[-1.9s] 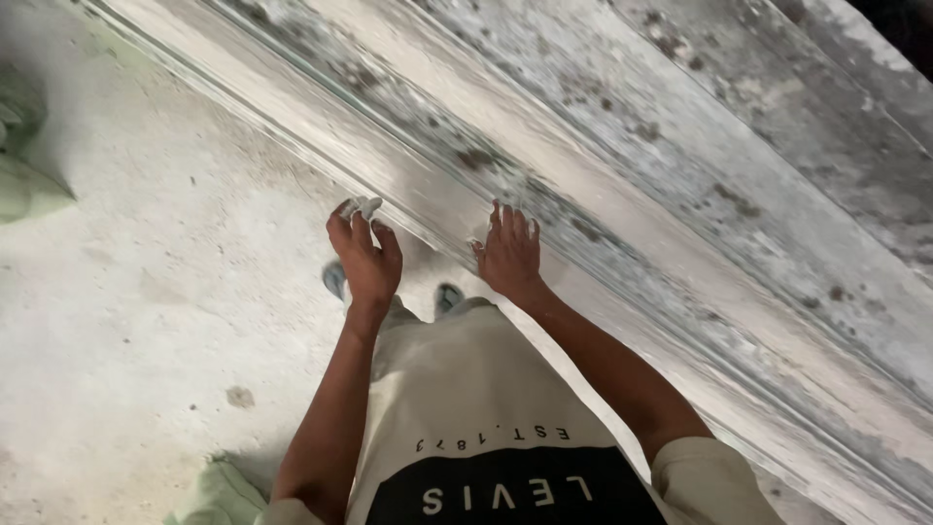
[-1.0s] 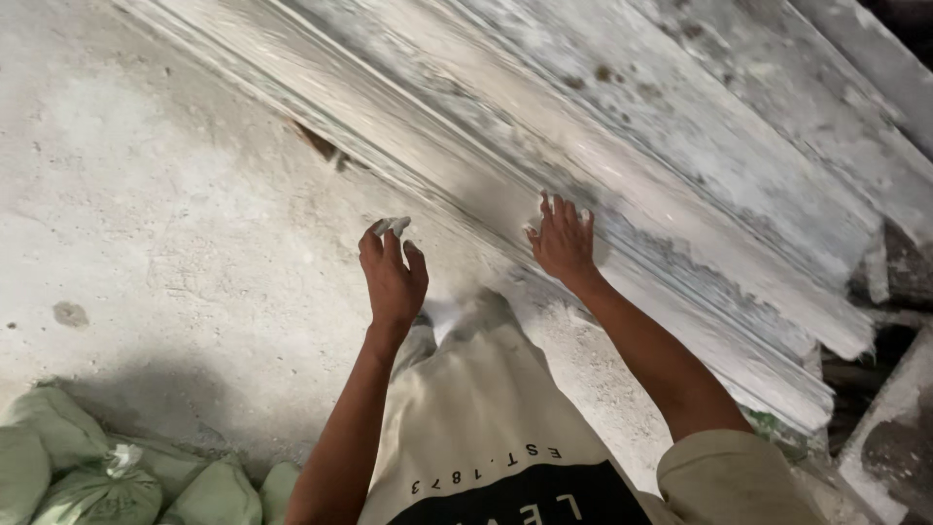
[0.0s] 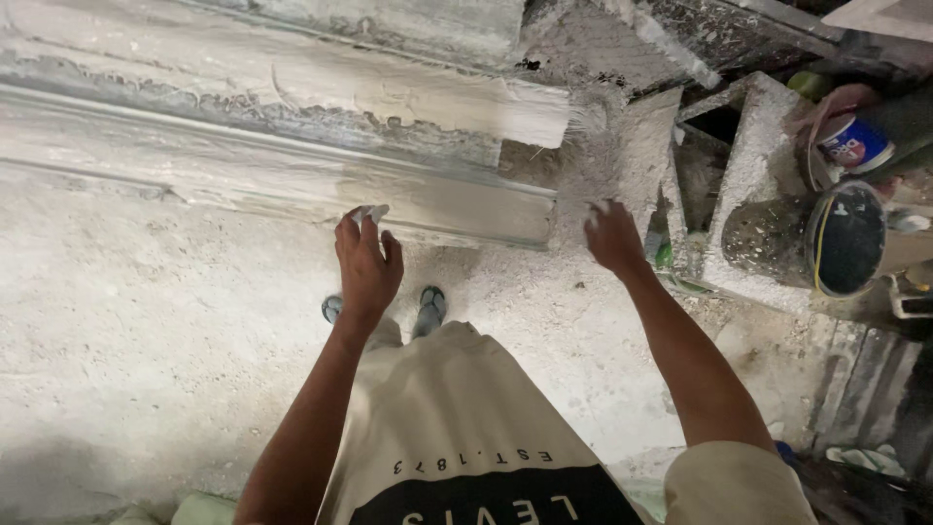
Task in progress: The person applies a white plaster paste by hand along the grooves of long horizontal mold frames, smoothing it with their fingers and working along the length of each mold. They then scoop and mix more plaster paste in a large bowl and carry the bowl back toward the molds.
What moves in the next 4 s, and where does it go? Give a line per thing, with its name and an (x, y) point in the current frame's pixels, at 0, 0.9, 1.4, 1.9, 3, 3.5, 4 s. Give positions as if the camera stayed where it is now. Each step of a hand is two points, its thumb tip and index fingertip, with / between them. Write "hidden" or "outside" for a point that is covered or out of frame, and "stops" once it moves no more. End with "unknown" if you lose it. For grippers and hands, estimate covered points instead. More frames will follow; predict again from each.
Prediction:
left hand: (386, 237)/(378, 208) (270, 261)/(250, 240) outside outside outside outside outside
right hand: (583, 219)/(588, 200) (424, 214)/(404, 175) (138, 152)/(117, 115) outside outside outside outside

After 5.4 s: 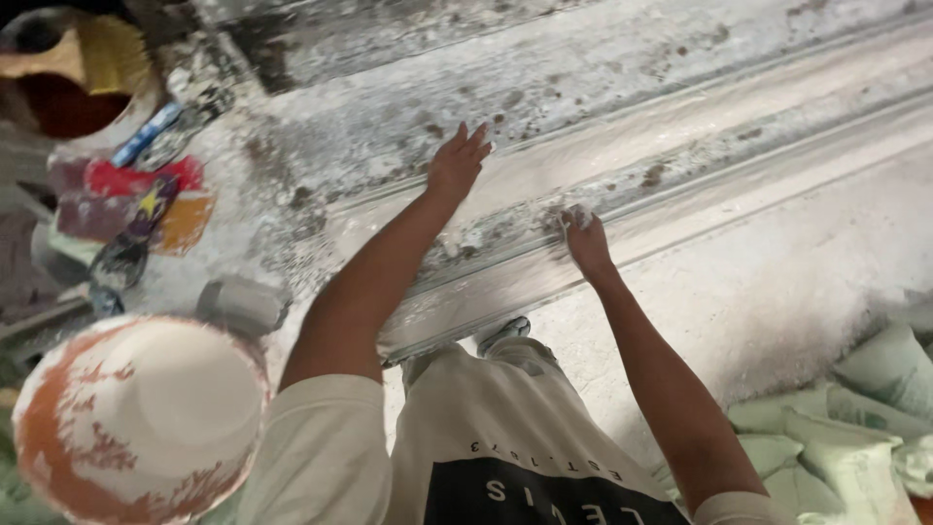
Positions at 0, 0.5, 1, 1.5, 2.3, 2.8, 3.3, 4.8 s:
left hand: (465, 161)/(488, 140) (599, 133)/(617, 109) (745, 90)/(749, 77) (896, 49)/(909, 33) outside outside outside outside
right hand: (561, 210)/(560, 214) (634, 200)/(633, 208) (777, 146)/(777, 156) outside/(932, 112) outside outside outside outside

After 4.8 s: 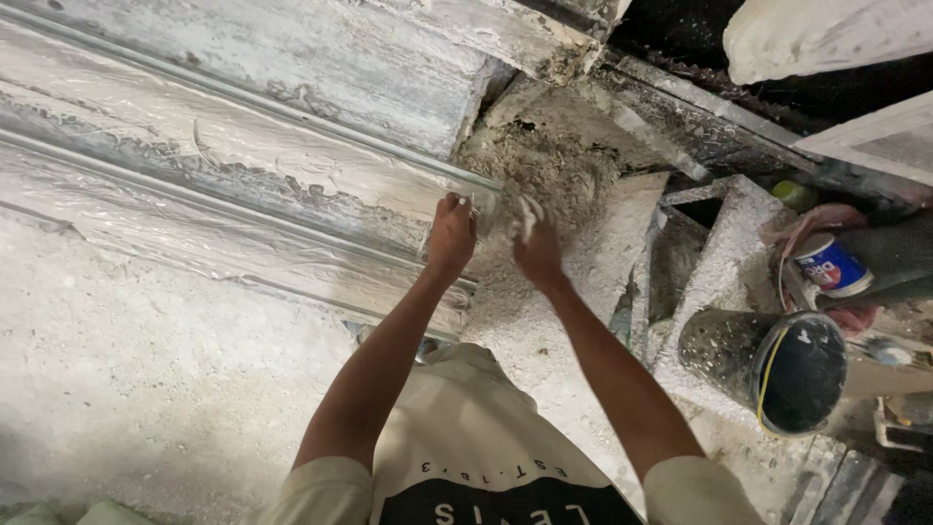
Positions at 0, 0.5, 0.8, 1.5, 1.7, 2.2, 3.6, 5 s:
left hand: (473, 212)/(472, 200) (448, 209)/(446, 205) (478, 234)/(472, 202) (460, 250)/(450, 239) (473, 259)/(470, 238) (481, 240)/(469, 234) (442, 251)/(429, 234) (233, 161)/(222, 153)
right hand: (518, 224)/(522, 198) (492, 225)/(492, 195) (497, 217)/(505, 198) (542, 195)/(529, 189) (489, 195)/(490, 181) (459, 175)/(445, 159) (367, 182)/(348, 132) (237, 137)/(199, 98)

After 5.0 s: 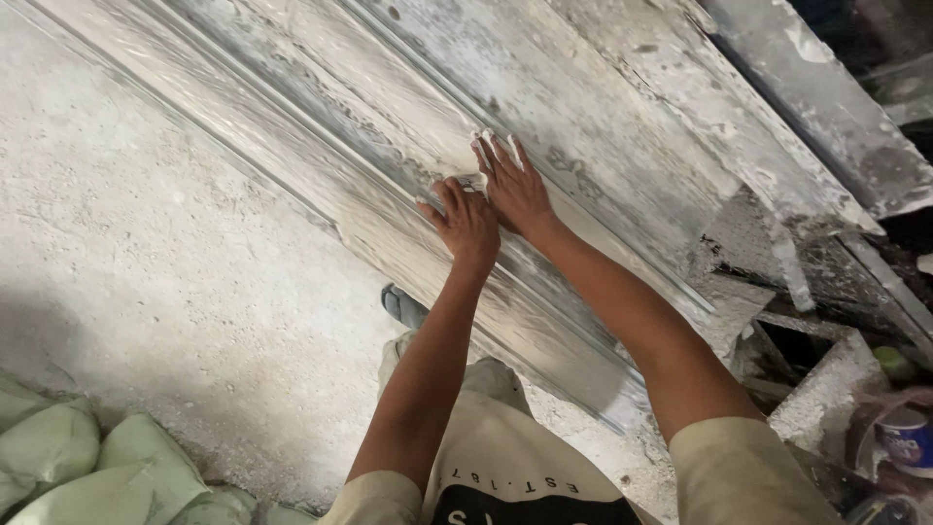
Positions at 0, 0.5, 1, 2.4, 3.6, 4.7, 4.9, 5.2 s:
left hand: (480, 208)/(468, 194) (425, 159)/(409, 149) (308, 64)/(299, 52) outside outside outside outside outside
right hand: (488, 185)/(477, 142) (437, 137)/(427, 88) (310, 39)/outside outside outside outside outside outside

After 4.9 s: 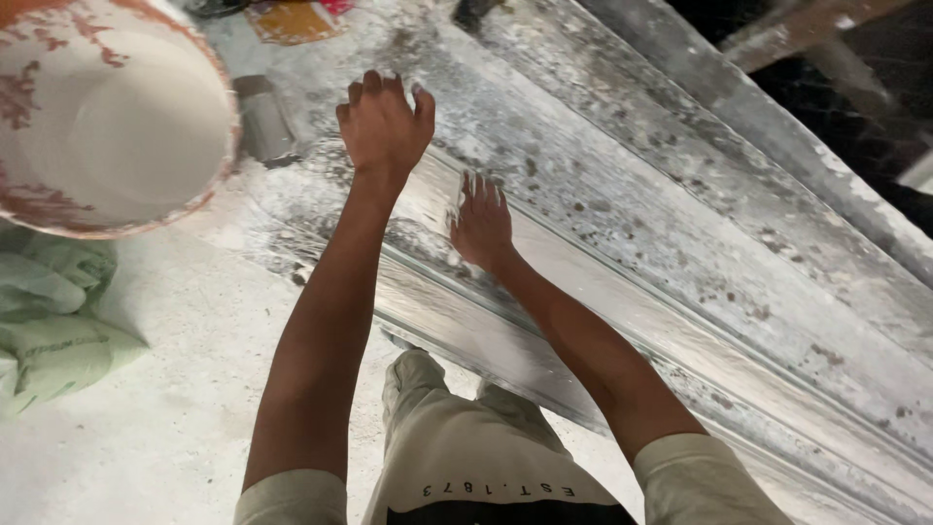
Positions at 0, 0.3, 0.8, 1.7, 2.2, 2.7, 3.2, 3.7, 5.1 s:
left hand: (417, 91)/(397, 97) (520, 186)/(499, 178) (701, 392)/(684, 378) outside outside outside outside outside (447, 268)/(430, 252)
right hand: (451, 221)/(467, 183) (543, 273)/(559, 240) (700, 370)/(719, 339) (904, 485)/(928, 465) outside outside (920, 504)/(931, 485) (820, 437)/(822, 413) (447, 212)/(432, 166)

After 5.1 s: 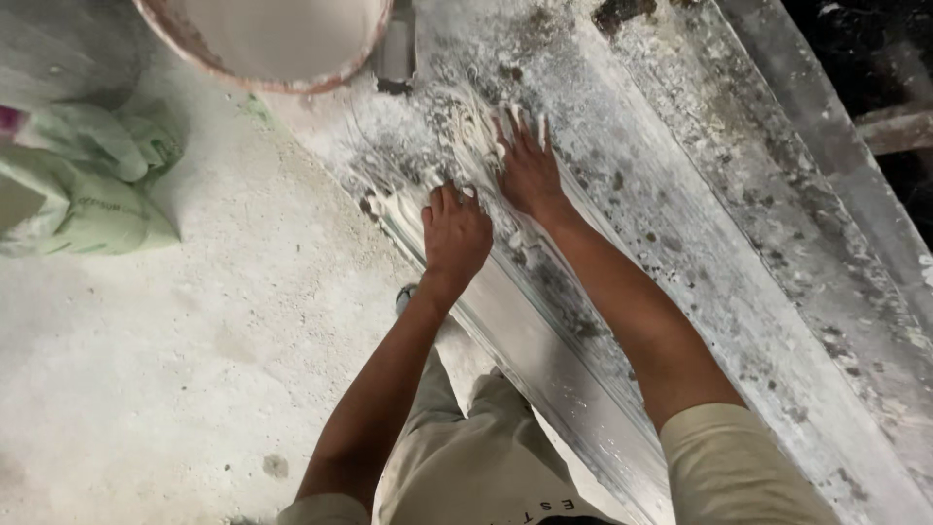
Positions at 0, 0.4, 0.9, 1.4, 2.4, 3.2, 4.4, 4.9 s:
left hand: (479, 213)/(468, 193) (483, 198)/(472, 175) (525, 219)/(519, 195) (607, 353)/(624, 323) (457, 223)/(440, 193) (495, 229)/(481, 202) (435, 280)/(412, 249) (433, 245)/(411, 213)
right hand: (496, 169)/(498, 114) (548, 174)/(544, 157) (624, 310)/(635, 292) (643, 363)/(648, 343) (555, 82)/(533, 91) (527, 229)/(568, 204) (459, 118)/(461, 74) (547, 68)/(540, 97)

